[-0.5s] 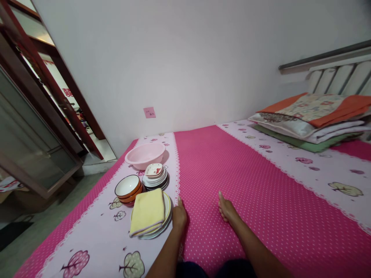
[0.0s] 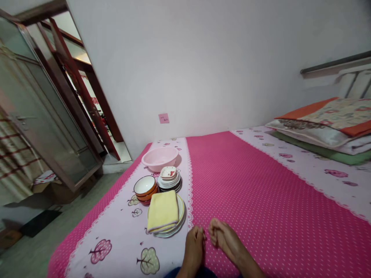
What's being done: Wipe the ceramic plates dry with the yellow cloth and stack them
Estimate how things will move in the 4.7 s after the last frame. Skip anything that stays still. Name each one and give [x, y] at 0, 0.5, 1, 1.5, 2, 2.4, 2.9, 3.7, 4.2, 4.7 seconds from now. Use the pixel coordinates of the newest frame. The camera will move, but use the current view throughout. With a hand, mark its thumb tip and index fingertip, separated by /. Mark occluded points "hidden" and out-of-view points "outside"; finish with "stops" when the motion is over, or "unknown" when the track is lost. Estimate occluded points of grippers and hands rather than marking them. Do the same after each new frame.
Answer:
yellow cloth: [163, 211] [163, 211] [163, 211] [161, 222] [195, 247] [191, 254] [195, 254] [189, 254] [195, 262] [194, 261]
right hand: [212, 220]/[211, 231] [195, 247]/[193, 260] [197, 245]/[193, 256] [196, 246]/[192, 256] [203, 243]/[189, 244] [204, 252]/[190, 242] [206, 258]/[196, 240] [194, 254]/[190, 240] [221, 227]/[220, 220] [192, 277]/[192, 269]

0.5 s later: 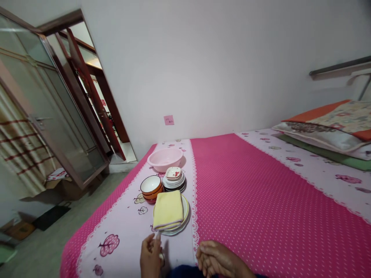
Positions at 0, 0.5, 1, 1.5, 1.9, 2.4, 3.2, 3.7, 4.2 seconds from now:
yellow cloth: [168, 209] [168, 209] [167, 219] [199, 245] [196, 251] [200, 251] [194, 251] [199, 260] [199, 259]
left hand: [159, 232]/[155, 235] [163, 218]/[157, 226] [161, 225]/[159, 224] [191, 249]/[192, 242] [189, 246]/[189, 239] [190, 246]/[188, 236] [185, 241]/[188, 234] [179, 270]/[176, 249] [175, 258]/[178, 254]
right hand: [200, 245]/[198, 257] [201, 243]/[197, 253] [201, 244]/[197, 254] [208, 241]/[194, 241] [208, 249]/[195, 239] [211, 254]/[201, 238] [199, 249]/[195, 237] [225, 227]/[225, 220] [196, 273]/[197, 266]

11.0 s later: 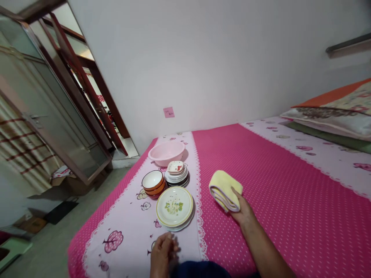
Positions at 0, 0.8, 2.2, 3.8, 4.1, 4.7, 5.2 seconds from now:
yellow cloth: [225, 190] [215, 200] [212, 200] [232, 162] [215, 183] [203, 185] [230, 182]
yellow-rimmed floral ceramic plate: [174, 206] [173, 206] [188, 167] [201, 185] [199, 185] [213, 186] [209, 187]
left hand: [172, 229]/[172, 234] [162, 210]/[155, 219] [185, 176]/[177, 167] [182, 186]/[187, 178] [183, 184]/[190, 177] [189, 188]/[201, 179] [189, 185]/[200, 177]
right hand: [227, 188]/[222, 185] [218, 193]/[216, 193] [217, 196]/[215, 193] [228, 167]/[233, 161] [215, 193]/[205, 184] [200, 191]/[193, 187] [226, 188]/[217, 183]

